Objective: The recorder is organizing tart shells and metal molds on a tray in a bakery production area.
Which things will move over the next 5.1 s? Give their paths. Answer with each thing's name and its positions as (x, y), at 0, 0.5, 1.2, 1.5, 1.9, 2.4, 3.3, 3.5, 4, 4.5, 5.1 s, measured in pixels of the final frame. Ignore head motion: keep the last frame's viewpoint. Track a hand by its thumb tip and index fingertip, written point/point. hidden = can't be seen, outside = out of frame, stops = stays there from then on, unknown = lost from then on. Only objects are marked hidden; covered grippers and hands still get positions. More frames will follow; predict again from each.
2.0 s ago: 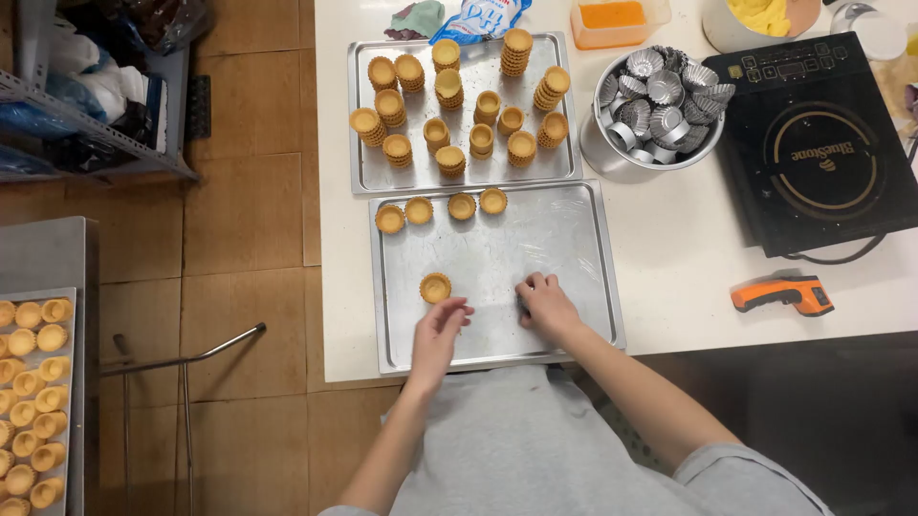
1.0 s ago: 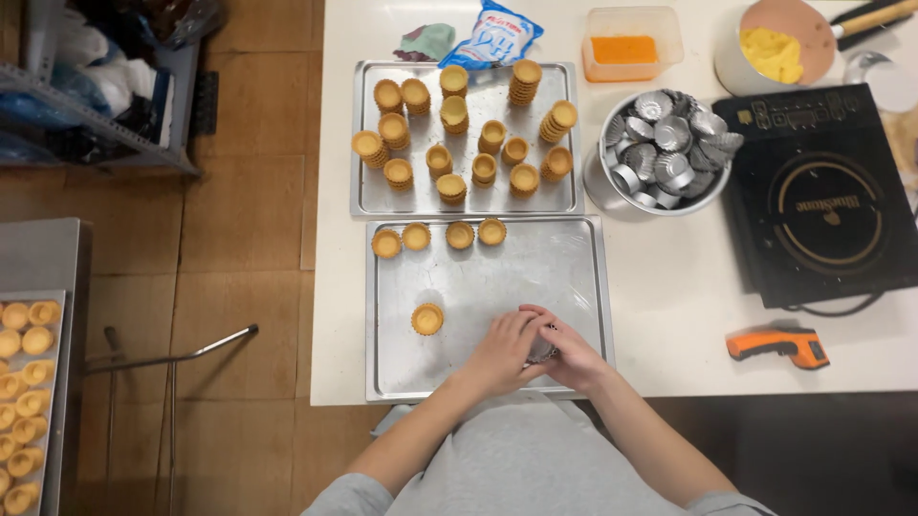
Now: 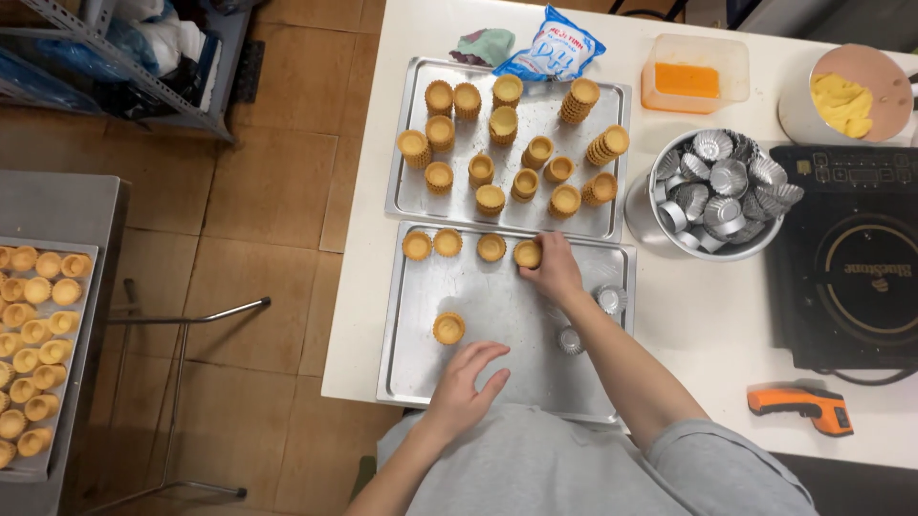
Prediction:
golden tart shell: (528, 254) (528, 353) (507, 352) (519, 354) (518, 356) (523, 364) (523, 364) (523, 364) hidden hidden hidden
golden tart shell: (491, 248) (491, 248) (491, 248) (491, 248) (491, 248) (502, 239) (548, 318) (535, 366) (518, 347) (515, 347) (511, 346)
fluted metal tart mold: hidden (541, 351) (564, 348) (582, 361) (574, 363) (612, 331) (628, 332) (628, 332) (628, 332) hidden hidden
fluted metal tart mold: hidden hidden hidden hidden hidden hidden (568, 323) (566, 369) (605, 356) (609, 330) (624, 329)
left hand: (506, 374)/(505, 351) (542, 352)/(530, 318) (508, 334)/(528, 332) (510, 362)/(523, 325) (511, 376)/(518, 328) (506, 264)/(510, 224) (542, 303)/(563, 302) (543, 341)/(568, 351) (518, 360)/(522, 330) (510, 346)/(520, 324) (468, 254)/(455, 217)
right hand: (523, 270)/(535, 240) (526, 376)/(533, 335) (551, 362)/(563, 331) (576, 370)/(582, 356) (583, 363)/(575, 353) (587, 333)/(606, 318) (569, 378)/(596, 331) (548, 392)/(563, 341) (585, 365)/(597, 338) (594, 327)/(593, 319) (612, 339)/(625, 325)

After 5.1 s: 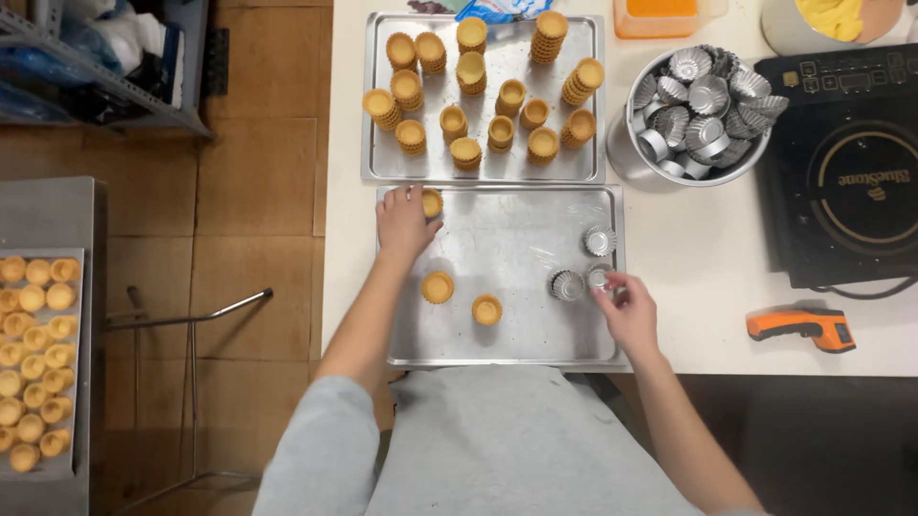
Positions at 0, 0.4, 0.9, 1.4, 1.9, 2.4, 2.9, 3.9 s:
golden tart shell: (429, 204) (450, 212) (506, 330) (495, 319) (485, 310) (485, 310) (485, 310) hidden
golden tart shell: (395, 211) (395, 211) (395, 211) (395, 211) (395, 211) (405, 210) (497, 337) (496, 305)
fluted metal tart mold: hidden hidden (528, 323) (590, 300) (594, 280) stops
fluted metal tart mold: hidden hidden hidden hidden hidden hidden (516, 327) (550, 325)
left hand: (440, 223)/(421, 186) (465, 228)/(448, 203) (505, 312)/(524, 304) (497, 324)/(502, 293) (501, 320)/(499, 287) (407, 226)/(398, 191) (502, 319)/(528, 313) (510, 320)/(504, 278)
right hand: (593, 291)/(606, 276) (588, 321)/(596, 303) (521, 349)/(523, 301) (573, 315)/(588, 287) (580, 277)/(586, 262) (585, 321)/(587, 310) (506, 356)/(512, 296) (558, 325)/(550, 312)

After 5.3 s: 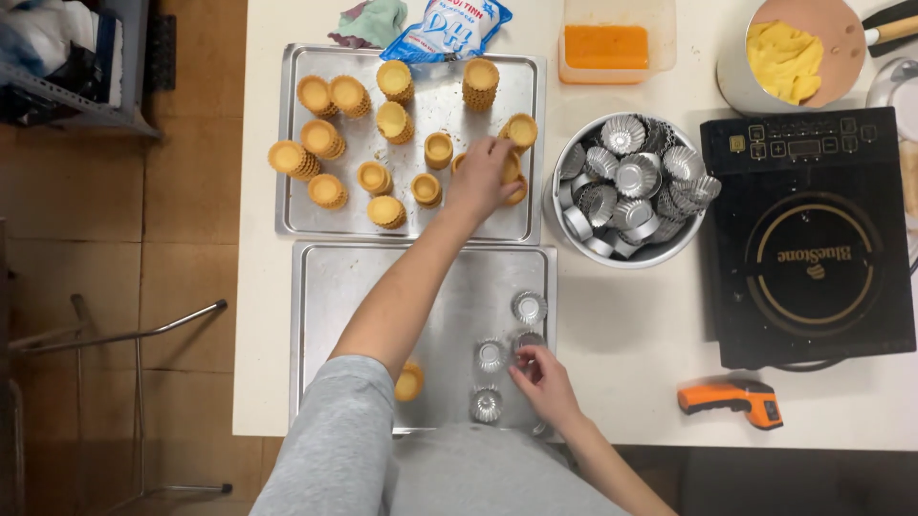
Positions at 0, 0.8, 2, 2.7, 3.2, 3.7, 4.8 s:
golden tart shell: (409, 381) (409, 381) (409, 381) (409, 381) (409, 381) (406, 368) (443, 120)
golden tart shell: (505, 166) (352, 206) (457, 205) (470, 204) stops
left hand: (519, 186)/(513, 143) (370, 217)/(347, 185) (467, 223)/(462, 184) (481, 235)/(468, 181) (307, 364)/(285, 338) (364, 366)/(368, 337) (340, 316)/(351, 290)
right hand: (511, 371)/(517, 356) (495, 360)/(497, 353) (500, 358)/(502, 350) (500, 357)/(503, 349) (448, 408)/(454, 359) (414, 388)/(400, 356) (435, 141)/(442, 111)

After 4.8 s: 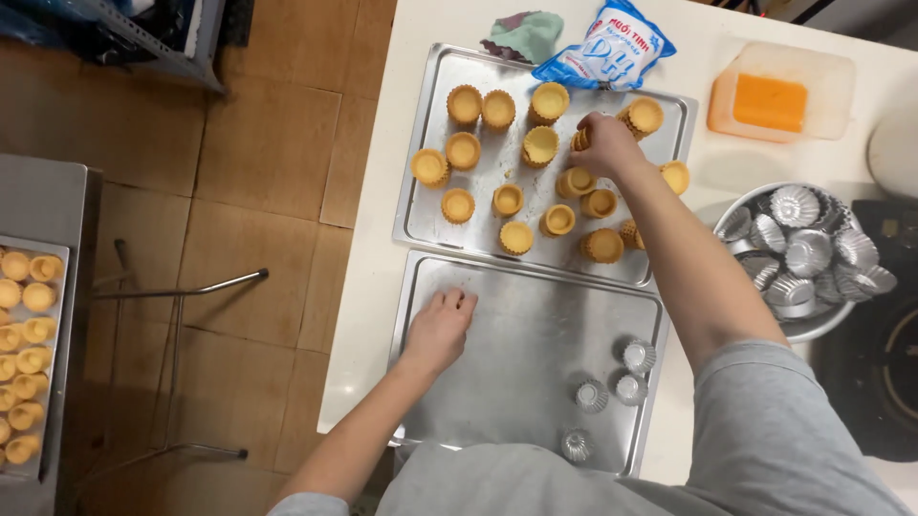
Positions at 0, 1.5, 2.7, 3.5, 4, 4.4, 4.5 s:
golden tart shell: (582, 139) (597, 153) stops
fluted metal tart mold: (638, 355) (638, 360) (655, 411) (712, 453) (706, 444) (729, 405) (739, 374)
fluted metal tart mold: (577, 446) (577, 446) (598, 438) hidden hidden hidden hidden
left hand: (451, 328)/(468, 304) (458, 351)/(454, 337) (592, 463)/(610, 425) (713, 483)/(725, 442) (731, 482)/(736, 436) (721, 485)/(707, 408) (687, 465)/(665, 398)
right hand: (569, 160)/(581, 129) (621, 369)/(649, 345) (642, 417)/(656, 394) (704, 454)/(694, 422) (723, 430)/(693, 413) (708, 420)/(722, 389) (724, 387)/(749, 359)

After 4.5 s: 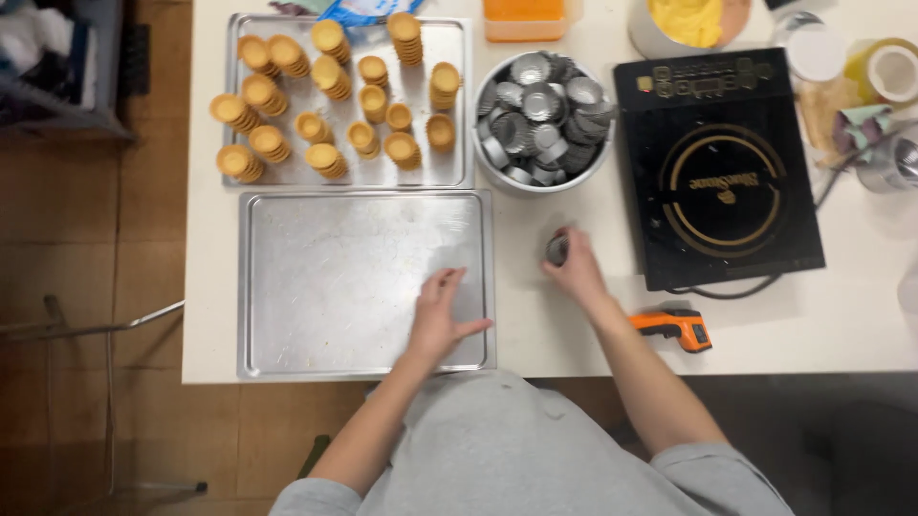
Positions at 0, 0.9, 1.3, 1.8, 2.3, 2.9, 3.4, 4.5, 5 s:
fluted metal tart mold: (558, 249) (577, 237) stops
metal tray of stacked tart shells: (349, 102) (349, 102) (349, 115) (347, 125) (342, 154) (373, 279) (384, 304) (362, 219) (340, 129)
left hand: (491, 325)/(462, 268) (194, 152)/(218, 162) (227, 123)/(256, 144) (244, 153)/(246, 155) (241, 198)/(245, 198) (260, 301)/(265, 297) (270, 324)/(273, 320) (258, 249)/(250, 239) (239, 162)/(232, 154)
right hand: (543, 262)/(559, 231) (476, 162)/(491, 156) (490, 162)/(492, 163) (489, 158)/(489, 169) (492, 174)/(494, 187) (526, 312)/(523, 318) (517, 343)/(519, 344) (492, 262)/(500, 257) (471, 180)/(479, 173)

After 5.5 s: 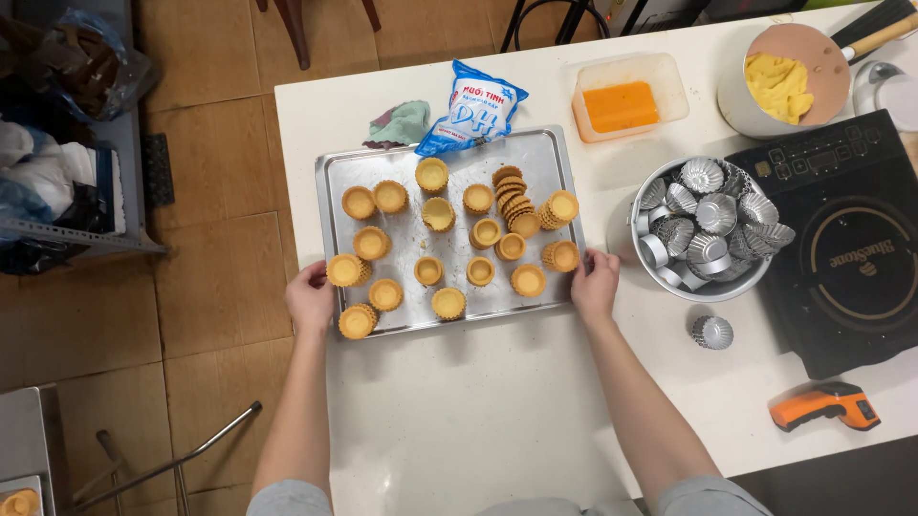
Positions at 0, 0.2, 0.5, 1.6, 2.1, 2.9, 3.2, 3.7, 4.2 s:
tall stack of tart shells: (514, 199) (514, 199) (508, 188) (498, 177) (498, 177) hidden hidden hidden hidden
left hand: (333, 274)/(323, 264) (307, 315)/(296, 306) (302, 363)/(292, 354) (344, 407)/(332, 392) outside/(353, 515) outside outside outside outside
right hand: (580, 262)/(587, 252) (581, 265)/(590, 241) (533, 205)/(517, 150) (558, 316)/(562, 306) outside outside outside outside outside

